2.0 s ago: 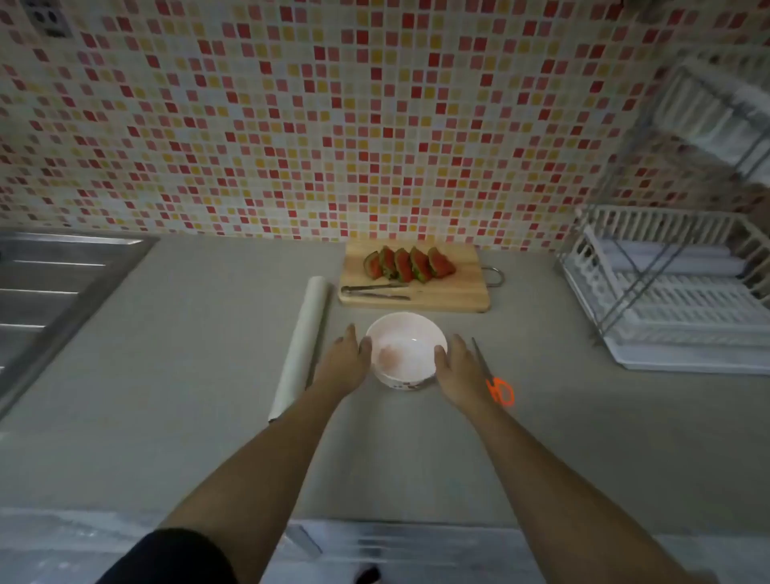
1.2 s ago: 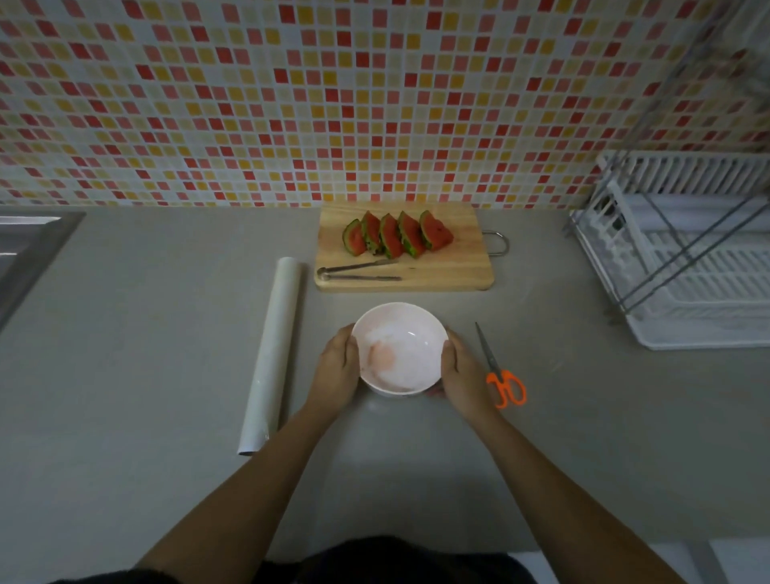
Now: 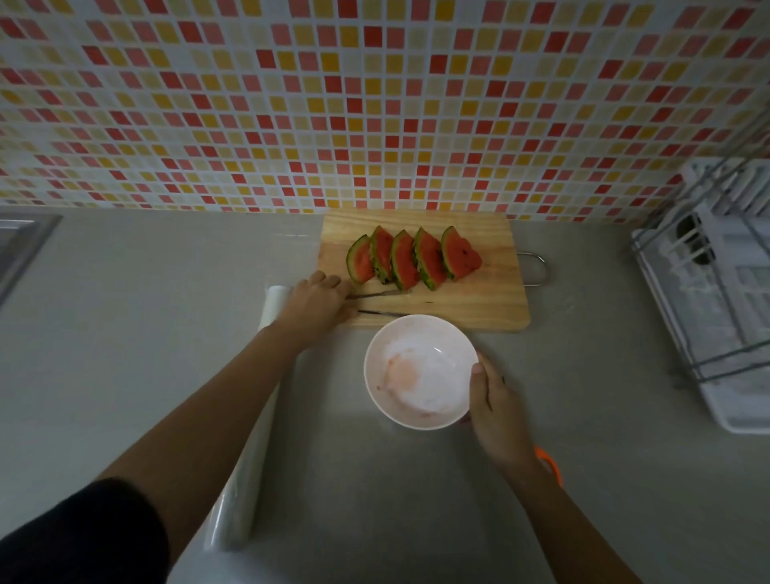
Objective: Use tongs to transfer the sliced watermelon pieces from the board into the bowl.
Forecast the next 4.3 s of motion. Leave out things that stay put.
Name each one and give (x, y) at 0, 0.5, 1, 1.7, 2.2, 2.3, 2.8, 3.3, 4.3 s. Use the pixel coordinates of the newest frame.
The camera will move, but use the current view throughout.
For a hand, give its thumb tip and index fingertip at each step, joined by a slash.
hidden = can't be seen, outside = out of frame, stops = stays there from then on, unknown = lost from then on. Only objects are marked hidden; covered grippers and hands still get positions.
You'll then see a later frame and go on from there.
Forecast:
metal tongs: (365, 303) (363, 275) (427, 251) (372, 298) (375, 364) (375, 363) (404, 285) (417, 283) (383, 380)
seeded watermelon slice: (460, 254) (460, 254) (460, 254) (432, 290) (422, 378) stops
red watermelon slice: (430, 258) (430, 258) (430, 258) (430, 258) (430, 258) (430, 258) (430, 258) (440, 255) (435, 374)
left hand: (353, 304)/(346, 286) (350, 274)/(351, 291) (427, 245)/(409, 263) (345, 304)/(344, 330) (366, 355)/(346, 379) (364, 350)/(344, 374) (395, 280)/(397, 299) (409, 279)/(408, 303) (374, 364)/(344, 391)

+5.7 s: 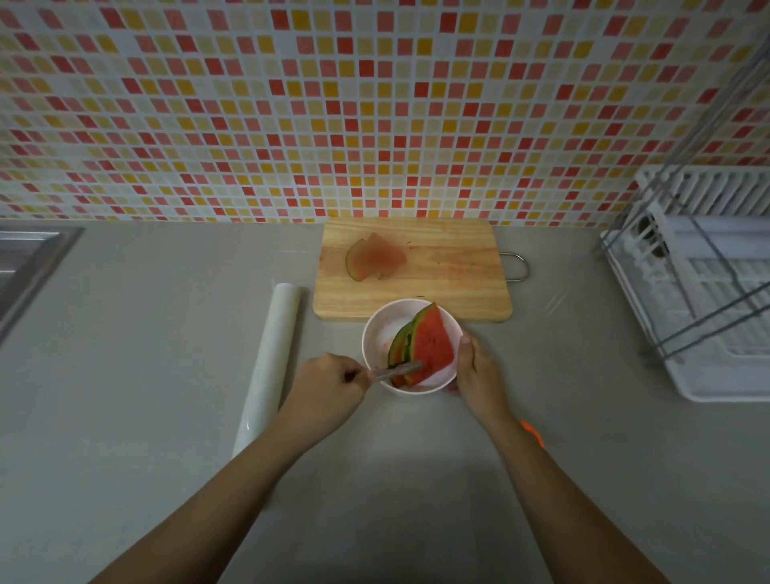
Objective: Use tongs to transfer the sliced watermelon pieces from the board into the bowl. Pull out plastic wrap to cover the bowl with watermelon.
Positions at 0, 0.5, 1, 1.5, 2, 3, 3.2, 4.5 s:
metal tongs: (385, 374) (366, 353) (358, 276) (364, 351) (350, 299) (353, 333) (367, 339) (352, 236)
red watermelon slice: (384, 255) (384, 255) (384, 255) (414, 327) (427, 393) stops
small watermelon slice: (356, 261) (356, 261) (356, 261) (356, 261) (356, 261) (382, 328) (389, 339) (395, 374)
left hand: (364, 368)/(360, 394) (359, 335)/(328, 366) (350, 281)/(351, 296) (341, 350)/(339, 374) (330, 294)/(319, 322) (344, 378)/(345, 366) (364, 365)/(361, 369) (367, 260)/(342, 255)

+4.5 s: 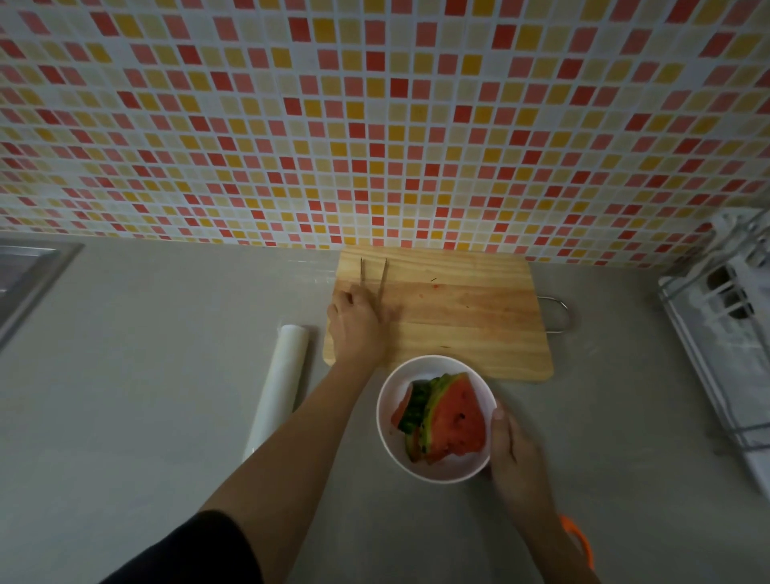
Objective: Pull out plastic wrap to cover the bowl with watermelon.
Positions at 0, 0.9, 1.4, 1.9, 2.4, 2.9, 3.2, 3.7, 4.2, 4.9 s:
white bowl: (438, 419) (425, 496) (437, 504) stops
metal tongs: (372, 282) (366, 319) stops
roll of plastic wrap: (272, 403) (272, 403) (292, 413) (304, 412) (411, 329) (425, 336) (430, 332) (427, 315) (429, 305) (424, 257)
left hand: (386, 302)/(357, 292) (357, 454)/(373, 465) (256, 438)/(266, 452) (285, 430)/(286, 449) (423, 396)/(399, 371) (468, 426)/(435, 400) (482, 433)/(448, 402) (487, 436)/(469, 365) (478, 393)/(482, 357) (447, 335)/(438, 341)
right hand: (497, 412)/(477, 415) (491, 471)/(471, 462) (505, 474)/(509, 438) (523, 464)/(514, 428) (548, 173)/(493, 207) (630, 165)/(601, 172) (653, 176)/(657, 168) (690, 320)/(581, 263) (523, 410)/(510, 416) (499, 504)/(485, 491)

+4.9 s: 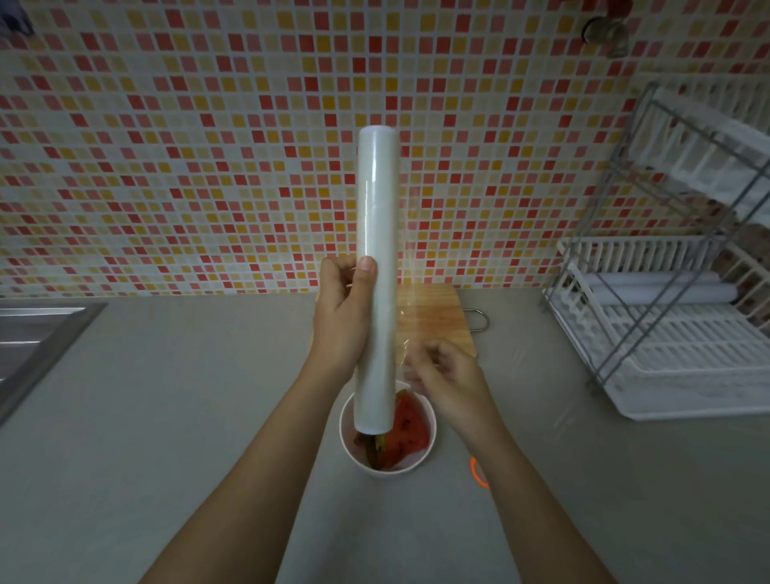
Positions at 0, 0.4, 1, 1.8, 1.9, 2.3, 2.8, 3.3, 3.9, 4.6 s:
roll of plastic wrap: (377, 281) (371, 265) (378, 311) (389, 321) (384, 310) (381, 289) (390, 353) (392, 378) (387, 426) (347, 428)
left hand: (368, 257)/(368, 268) (361, 247)/(364, 255) (383, 274)/(374, 289) (397, 300)/(397, 295) (392, 292)/(393, 284) (387, 271)/(389, 267) (397, 322)/(402, 313) (400, 337)/(400, 343) (402, 385)/(382, 392) (346, 389)/(349, 402)
right hand: (406, 346)/(404, 356) (402, 350)/(402, 350) (439, 295)/(398, 315) (462, 307)/(432, 335) (449, 325)/(412, 358) (443, 347)/(428, 377) (441, 274)/(406, 305) (465, 295)/(447, 310) (470, 359)/(456, 368) (461, 373)/(449, 384)

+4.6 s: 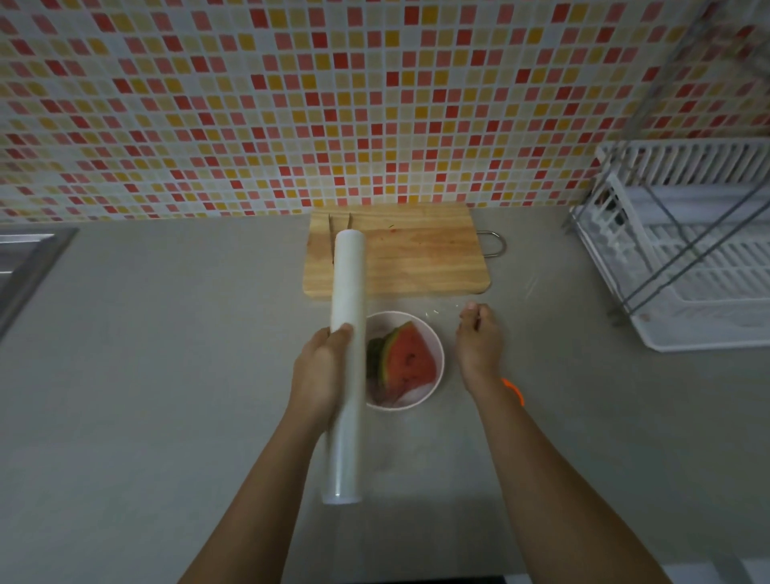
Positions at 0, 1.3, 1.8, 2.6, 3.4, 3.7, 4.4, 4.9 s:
white bowl: (395, 360) (395, 360) (385, 357) (386, 361) (413, 331) (414, 325) stops
roll of plastic wrap: (346, 365) (323, 375) (324, 376) (323, 387) (342, 346) stops
left hand: (344, 324)/(348, 337) (339, 339)/(319, 318) (336, 338)/(319, 320) (336, 357)/(325, 370) (358, 361)/(343, 361) (358, 369)/(350, 371) (341, 375)/(346, 392) (335, 373)/(344, 395)
right hand: (473, 304)/(459, 315) (463, 329)/(448, 333) (443, 320)/(416, 317) (440, 330)/(421, 341) (467, 302)/(453, 311) (466, 295)/(455, 305) (467, 293)/(459, 306) (468, 294)/(459, 311)

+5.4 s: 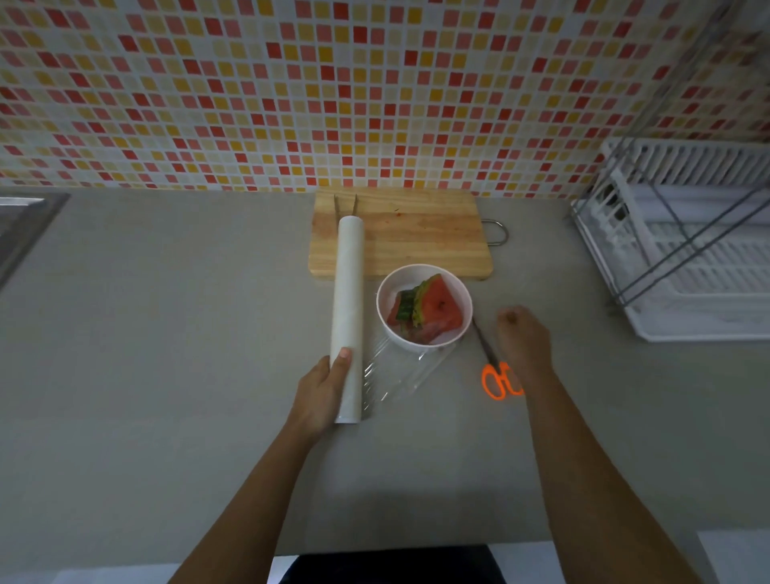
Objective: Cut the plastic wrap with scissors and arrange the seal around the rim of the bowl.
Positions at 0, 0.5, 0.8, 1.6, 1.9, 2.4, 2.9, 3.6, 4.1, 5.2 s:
orange-handled scissors: (494, 364) (504, 368) (494, 349) (390, 537) (371, 564) (341, 510) (335, 486) (333, 475) (326, 457) (328, 376)
right hand: (505, 327)/(502, 329) (502, 369)/(516, 371) (470, 335)/(462, 329) (381, 481)/(387, 475) (367, 496)/(374, 494) (347, 464)/(350, 471) (342, 456)/(346, 463) (342, 462)/(348, 460) (350, 426)/(353, 442) (349, 367)/(354, 379)

